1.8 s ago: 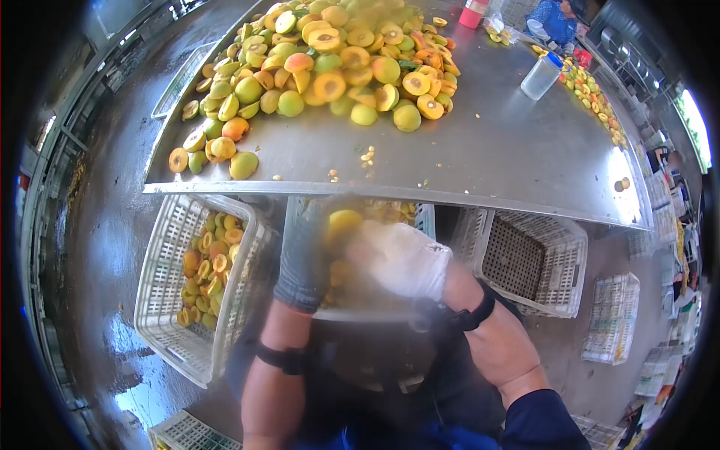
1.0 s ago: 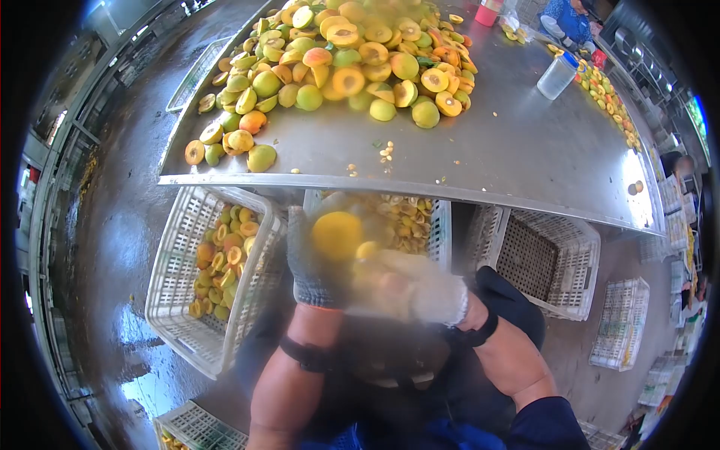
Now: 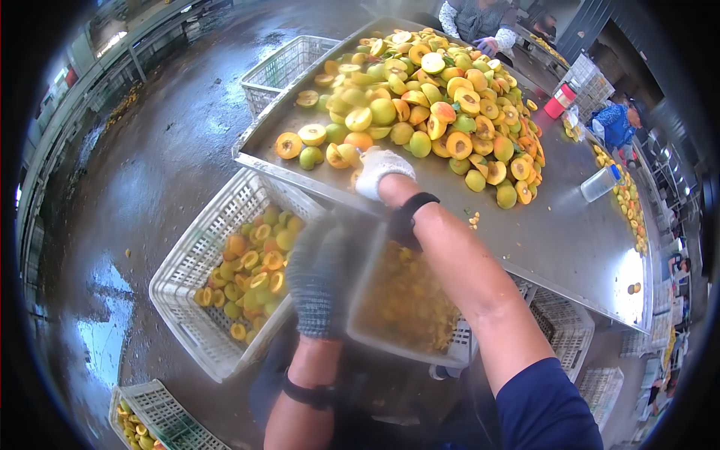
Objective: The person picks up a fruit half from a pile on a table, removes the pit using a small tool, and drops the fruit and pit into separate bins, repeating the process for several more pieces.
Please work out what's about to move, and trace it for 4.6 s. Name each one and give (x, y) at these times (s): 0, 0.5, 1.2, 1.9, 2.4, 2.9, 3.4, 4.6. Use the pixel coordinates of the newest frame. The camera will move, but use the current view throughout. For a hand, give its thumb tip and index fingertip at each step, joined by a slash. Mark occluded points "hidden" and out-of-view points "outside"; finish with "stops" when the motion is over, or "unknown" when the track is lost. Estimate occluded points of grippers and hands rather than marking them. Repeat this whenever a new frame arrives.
small pitting knife with wooden handle: (362, 155) (423, 196) (521, 275) hidden hidden (503, 310) hidden (495, 171)
yellow-green peach half: (358, 179) (433, 268) (468, 277) (483, 272) (481, 289) (458, 280) (478, 287) hidden
left hand: (334, 237)/(333, 217) (421, 255)/(422, 239) (492, 285)/(478, 248) (477, 260)/(484, 248) (491, 291)/(495, 278) (469, 270)/(471, 260) (491, 286)/(487, 255) (359, 232)/(339, 205)
right hand: (351, 182)/(368, 167) (456, 252)/(440, 260) (517, 280)/(513, 275) (488, 298)/(495, 293) (484, 315)/(482, 312) (509, 316)/(490, 320) (468, 303)/(471, 295) (487, 194)/(500, 183)

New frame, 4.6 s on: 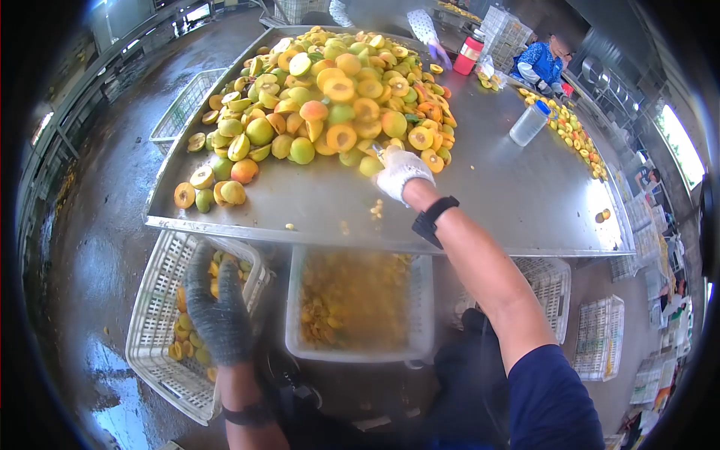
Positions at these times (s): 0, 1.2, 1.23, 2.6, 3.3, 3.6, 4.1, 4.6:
small pitting knife with wooden handle: (379, 152) (380, 274) (378, 275) hidden hidden hidden (395, 290) (344, 173)
pale green peach half: (370, 165) (310, 261) (311, 262) (332, 273) (328, 287) (316, 274) (305, 273) hidden
left hand: (227, 266)/(209, 245) (299, 265)/(310, 238) (295, 262)/(312, 237) (355, 266)/(349, 254) (323, 269)/(338, 271) (297, 262)/(323, 247) (307, 271)/(302, 254) (199, 268)/(179, 251)
right hand: (375, 179)/(391, 162) (380, 283)/(372, 281) (379, 288)/(374, 281) (362, 299)/(363, 301) (359, 321)/(362, 339) (364, 345)/(353, 326) (392, 305)/(384, 270) (335, 194)/(342, 168)

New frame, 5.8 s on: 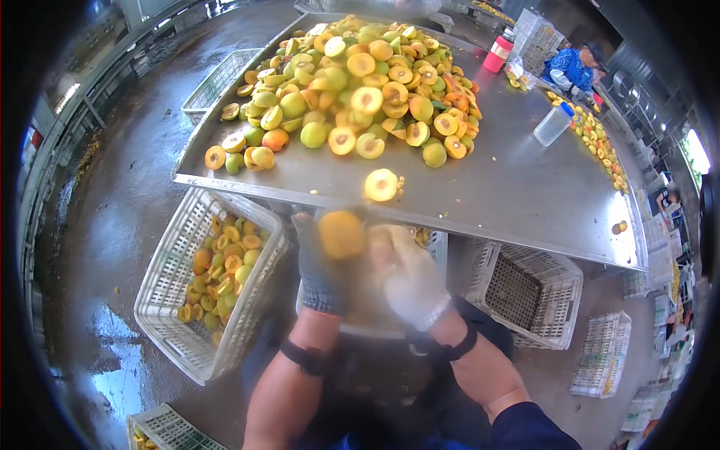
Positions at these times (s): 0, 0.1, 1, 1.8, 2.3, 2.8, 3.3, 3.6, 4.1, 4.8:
small pitting knife with wooden handle: hidden hidden hidden hidden hidden hidden hidden (402, 264) (416, 178) (403, 207)
orange-yellow peach half: (341, 234) (341, 225) (356, 231) (376, 252) (373, 236) (375, 248) (354, 241) (344, 248) hidden hidden
bright yellow peach half: (381, 184) (381, 184) (381, 184) (381, 184) (381, 184) (381, 184) (381, 184) (381, 184) (381, 184) (350, 225)
left hand: (311, 221)/(343, 211) (300, 211)/(341, 199) (358, 222)/(358, 211) (385, 239)/(379, 231) (380, 229)/(374, 223) (375, 232)/(378, 230) (330, 221)/(349, 210) (340, 227)/(342, 218) (220, 208)/(209, 194) (361, 245)/(332, 200)
right hand: (371, 245)/(375, 239) (379, 248)/(380, 247) (366, 251)/(375, 256) (393, 257)/(381, 278) (376, 264)/(381, 269) (377, 281)/(387, 283) (400, 286)/(389, 257) (395, 272)/(396, 245) (399, 190)/(416, 178) (359, 225)/(355, 232)

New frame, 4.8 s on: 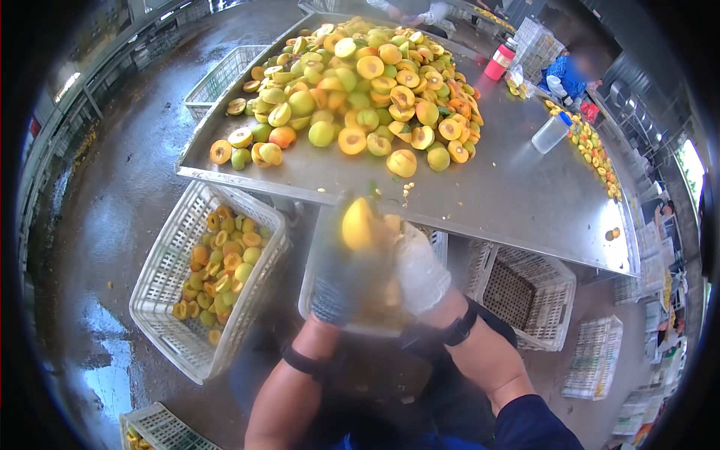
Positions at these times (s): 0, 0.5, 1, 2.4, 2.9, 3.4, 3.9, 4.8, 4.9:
small pitting knife with wooden handle: (415, 207) (405, 238) hidden hidden hidden hidden hidden (438, 247) (448, 237)
bright yellow peach half: (358, 224) (344, 217) (363, 226) (371, 233) (363, 249) (343, 229) (376, 270) (348, 245) (333, 233)
left hand: (381, 241)/(349, 198) (385, 234)/(363, 203) (381, 214)/(388, 195) (389, 227)/(375, 210) (380, 230)/(378, 223) (339, 212)/(359, 201) (393, 251)/(400, 241) (368, 230)/(367, 216) (349, 221)/(347, 207)
right hand: (378, 223)/(371, 230) (402, 249)/(402, 229) (402, 247)/(409, 234) (391, 257)/(393, 258) (383, 276)/(385, 277) (407, 256)/(386, 262) (422, 248)/(429, 232) (429, 255)/(433, 223) (434, 250)/(436, 233)

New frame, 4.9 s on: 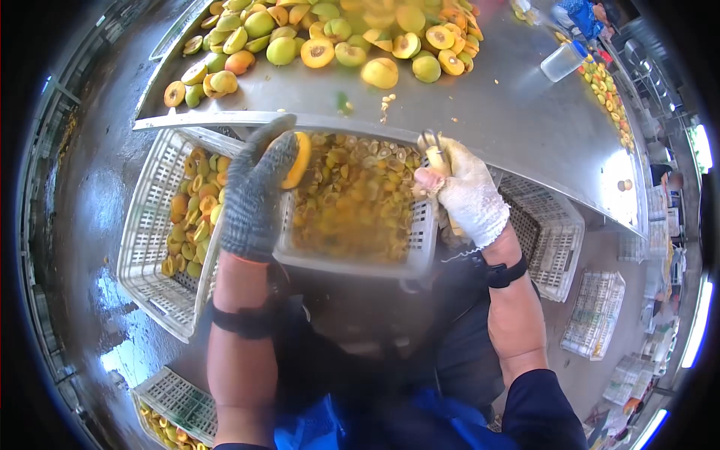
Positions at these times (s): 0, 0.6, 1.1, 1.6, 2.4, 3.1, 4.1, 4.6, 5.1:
small pitting knife with wooden handle: (434, 156) (375, 58) (382, 117) (406, 143) hidden hidden hidden hidden hidden
large orange-yellow peach half: (379, 73) (371, 67) (350, 157) (361, 175) (338, 146) (347, 163) (367, 169) (357, 174) (357, 180)
left hand: (288, 140)/(292, 123) (236, 142)/(231, 126) (295, 136)/(311, 112) (327, 141)/(357, 133) (312, 127)/(335, 106) (338, 147)/(346, 135) (371, 169)/(375, 138) (355, 167)/(358, 146) (383, 184)/(359, 147)
right hand: (414, 174)/(418, 152) (368, 83)/(378, 55) (375, 115)/(341, 126) (367, 158)/(374, 140) (354, 179)/(368, 173) (342, 196)/(354, 201) (390, 175)/(388, 220) (352, 212)/(362, 214) (362, 210)/(364, 215)

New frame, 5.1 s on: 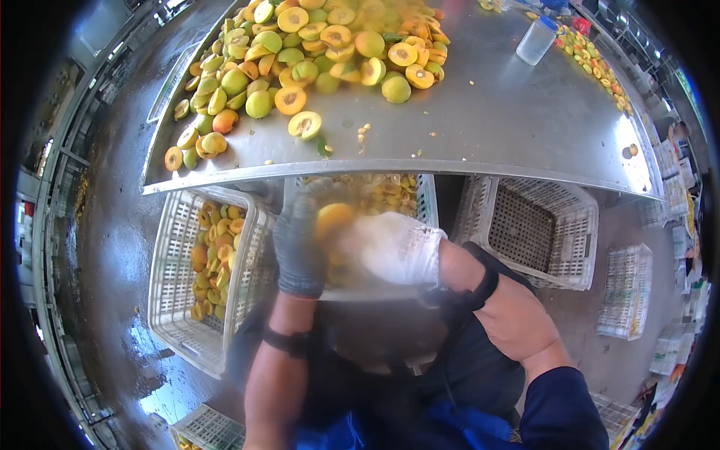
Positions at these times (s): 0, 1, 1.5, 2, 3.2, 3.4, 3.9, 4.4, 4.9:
small pitting knife with wooden handle: hidden hidden hidden (382, 227) (381, 179) (316, 113) (256, 162) (313, 213) hidden
large orange-yellow peach half: (333, 218) (337, 212) (326, 218) (308, 233) (201, 227) hidden hidden hidden hidden
green peach half with pale flesh: (305, 125) (305, 125) (305, 125) (305, 125) (305, 125) (305, 125) (258, 177) (287, 215) (316, 209)
left hand: (348, 221)/(331, 187) (338, 213)/(324, 190) (332, 208)/(327, 193) (315, 217)/(306, 187) (218, 216)/(190, 195) (194, 219)/(168, 206) (245, 209)/(242, 185) (262, 200)/(279, 177) (284, 193)/(305, 174)
right hand: (341, 246)/(349, 248) (345, 242)/(357, 244) (340, 239)/(350, 260) (383, 225)/(362, 201) (367, 198)/(380, 171) (309, 138)/(322, 108) (251, 205)/(241, 144) (309, 239)/(315, 208) (316, 231)/(335, 222)

